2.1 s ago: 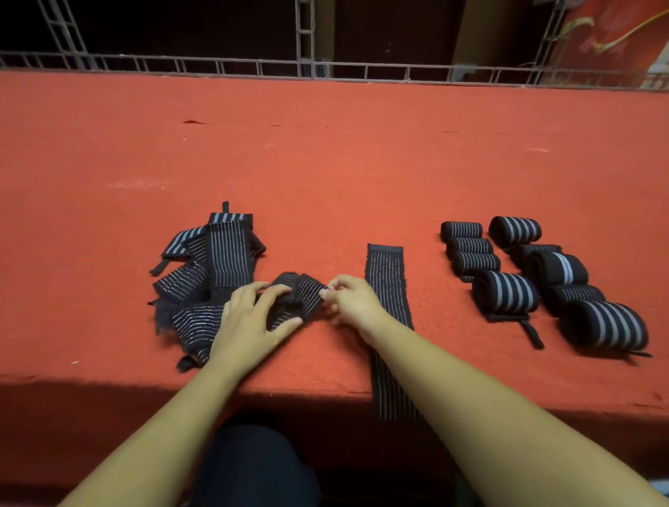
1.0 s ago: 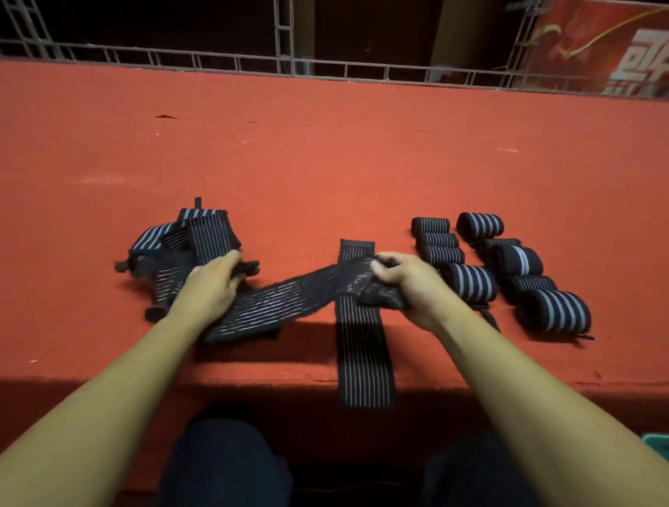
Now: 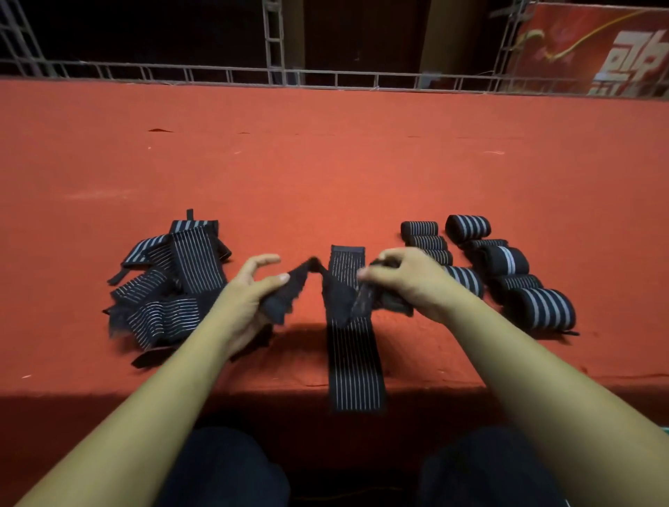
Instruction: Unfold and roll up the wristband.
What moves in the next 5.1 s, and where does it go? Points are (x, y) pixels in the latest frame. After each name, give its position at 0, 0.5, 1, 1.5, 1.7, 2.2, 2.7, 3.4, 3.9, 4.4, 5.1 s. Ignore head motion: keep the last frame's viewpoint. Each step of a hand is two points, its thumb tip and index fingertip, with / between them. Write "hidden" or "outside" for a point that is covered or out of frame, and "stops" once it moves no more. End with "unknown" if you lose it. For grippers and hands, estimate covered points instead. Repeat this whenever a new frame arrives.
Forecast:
black pinstriped wristband with velcro patch: (337, 293) (345, 305) (358, 290) (365, 292) (368, 298) (353, 301) (353, 312) (361, 329) (353, 315) (355, 310) (354, 307)
left hand: (289, 278)/(285, 261) (297, 251)/(328, 281) (347, 301)/(355, 276) (349, 345)/(363, 335) (346, 353)/(338, 333) (331, 339)/(336, 327) (340, 298)/(326, 289) (348, 299)/(341, 286) (329, 238)/(337, 241) (334, 240)/(340, 236) (340, 233)/(345, 240)
right hand: (359, 272)/(368, 276) (336, 272)/(328, 272) (362, 228)/(365, 238) (387, 197)/(385, 202) (379, 200)/(376, 205) (373, 214)/(369, 217) (367, 227)/(360, 226) (349, 244)/(353, 242) (354, 243)/(356, 241) (359, 241)/(360, 245) (359, 239)/(356, 239)

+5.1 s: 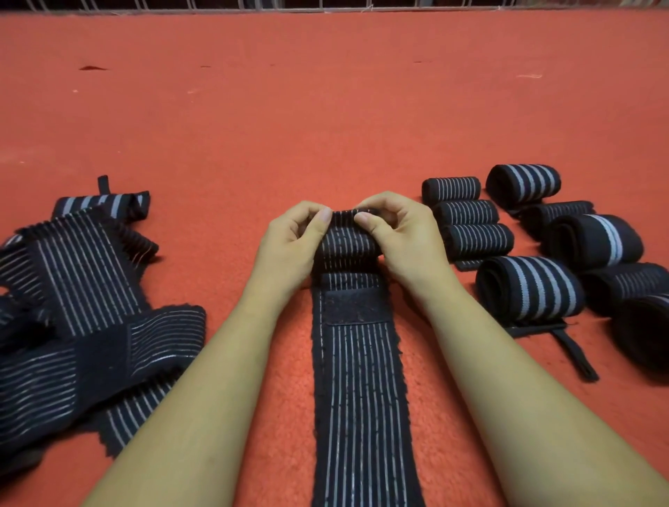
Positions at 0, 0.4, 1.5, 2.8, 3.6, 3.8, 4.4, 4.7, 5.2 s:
black pinstriped wristband with velcro patch: (358, 335) (358, 335) (354, 327) (347, 313) (348, 295) (345, 291) (339, 275) (336, 268) (338, 251)
left hand: (327, 210)/(337, 221) (332, 224)/(342, 211) (331, 219)/(336, 208) (338, 225)/(345, 206) (338, 218)/(339, 198) (334, 216)/(336, 219) (332, 211)/(331, 213) (337, 220)/(332, 211) (334, 214)/(330, 212)
right hand: (360, 219)/(355, 218) (360, 210)/(356, 213) (351, 213)/(351, 212) (350, 225)/(351, 211) (354, 217)/(351, 216) (347, 226)/(348, 211) (342, 223)/(345, 211) (342, 210)/(341, 213) (344, 213)/(349, 207)

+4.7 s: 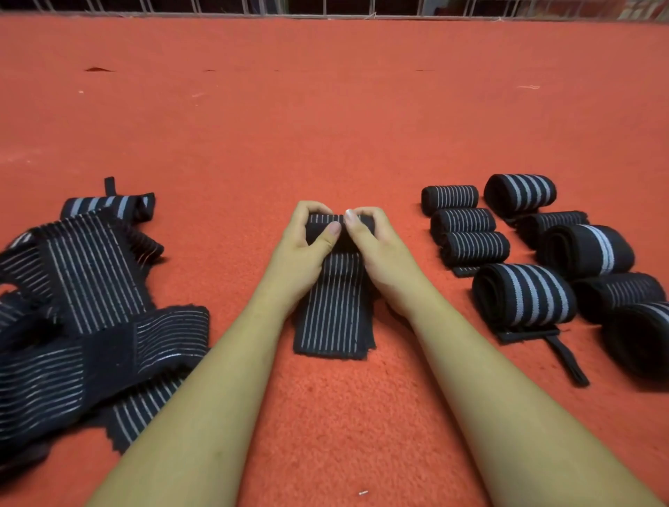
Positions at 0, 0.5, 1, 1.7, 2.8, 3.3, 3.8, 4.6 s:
black pinstriped wristband with velcro patch: (338, 272) (340, 256) (344, 239) (347, 226) (395, 197) (382, 206) (388, 213) (388, 213)
black pinstriped wristband: hidden hidden hidden hidden hidden hidden (175, 386) (271, 281)
pile of striped black wristbands: (92, 326) (92, 326) (92, 326) (92, 326) (92, 326) (92, 326) (2, 305) (4, 287)
left hand: (339, 225)/(335, 216) (336, 220)/(333, 217) (332, 218)/(333, 209) (343, 219)/(341, 210) (382, 207)/(377, 192) (314, 211)/(312, 207) (163, 344)/(157, 321) (117, 270)/(123, 272)
right hand: (344, 215)/(343, 218) (346, 219)/(350, 213) (349, 218)/(353, 206) (351, 214)/(352, 212) (408, 194)/(420, 186) (391, 214)/(397, 198) (198, 349)/(237, 330) (334, 262)/(349, 262)

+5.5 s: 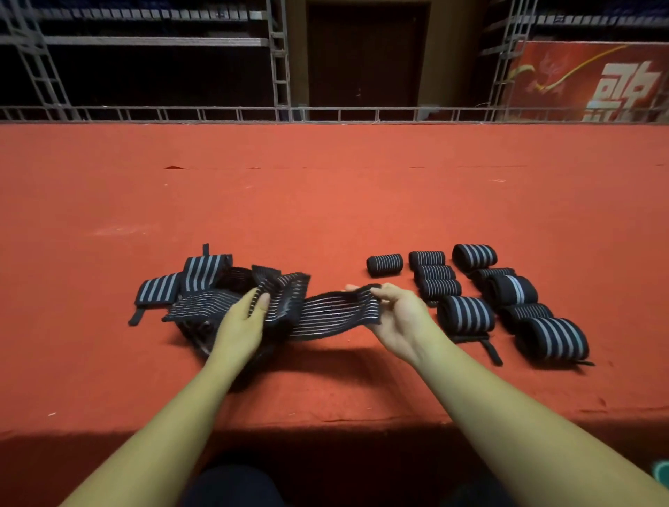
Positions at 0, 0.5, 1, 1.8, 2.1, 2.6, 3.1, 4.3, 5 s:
black pinstriped wristband: (329, 314) (331, 349) (338, 328) (338, 347) (330, 353) (395, 341) (379, 338) (371, 343) (382, 318)
pile of striped black wristbands: (214, 305) (227, 309) (216, 304) (217, 323) stops
left hand: (266, 296)/(268, 290) (279, 326)/(302, 305) (253, 326)/(244, 327) (296, 352)/(298, 333) (293, 347)/(293, 326) (279, 342)/(272, 325) (319, 299)/(338, 312) (362, 300)/(352, 283) (380, 363)/(379, 335)
right hand: (367, 296)/(381, 291) (324, 337)/(334, 327) (364, 310)/(363, 313) (332, 341)/(355, 321) (329, 340)/(339, 346) (392, 313)/(404, 312) (365, 309)/(369, 309) (363, 289)/(365, 270) (403, 241)/(404, 246)

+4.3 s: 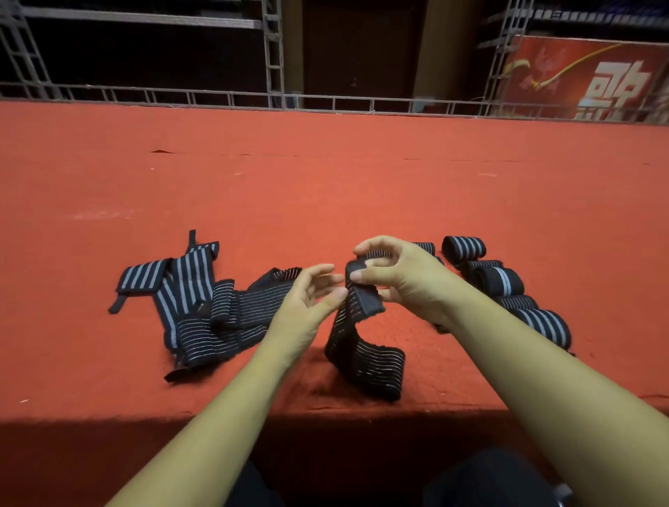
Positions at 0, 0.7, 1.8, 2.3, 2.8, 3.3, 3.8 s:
black pinstriped wristband: (355, 329) (368, 305) (335, 332) (336, 349) (338, 352) stops
black pinstriped wristband with velcro patch: (261, 301) (261, 301) (261, 301) (261, 301) (261, 301) (277, 299) (283, 304)
left hand: (349, 287)/(339, 270) (366, 351)/(366, 323) (335, 350)/(331, 331) (336, 350)/(334, 345) (330, 362)/(327, 354) (277, 314)/(258, 296) (305, 324)/(298, 327)
right hand: (351, 276)/(353, 257) (393, 229)/(394, 234) (353, 268)/(354, 266) (343, 326)/(343, 315) (341, 330)/(341, 312) (341, 330)/(341, 312) (309, 331)/(306, 290)

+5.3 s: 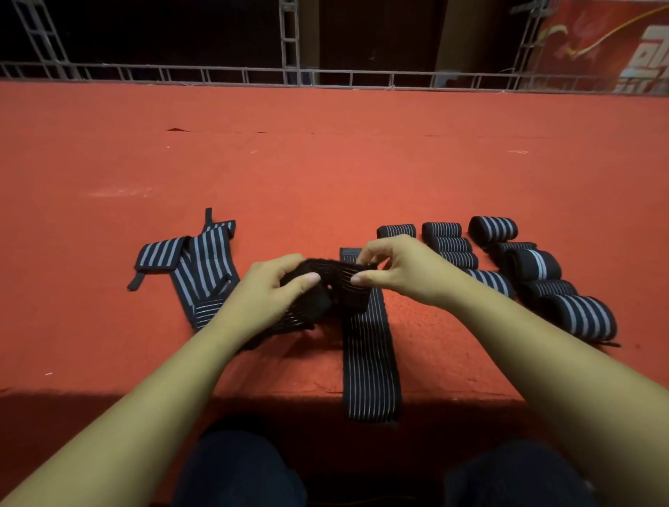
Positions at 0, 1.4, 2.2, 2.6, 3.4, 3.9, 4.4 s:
black pinstriped wristband with velcro patch: (332, 284) (364, 339) (352, 326) (377, 300) (374, 310) (370, 316) (374, 335)
pile of striped black wristbands: (207, 282) (212, 286) (227, 295) stops
left hand: (315, 276)/(302, 288) (270, 263)/(277, 260) (364, 309)/(361, 284) (355, 349)/(366, 334) (367, 367)/(351, 350) (373, 359)/(362, 319) (368, 355)/(357, 331)
right hand: (351, 279)/(359, 274) (368, 262)/(369, 253) (381, 252)/(389, 250) (424, 205)/(428, 203) (401, 212)/(397, 205) (385, 217)/(382, 213) (366, 240)/(373, 245)

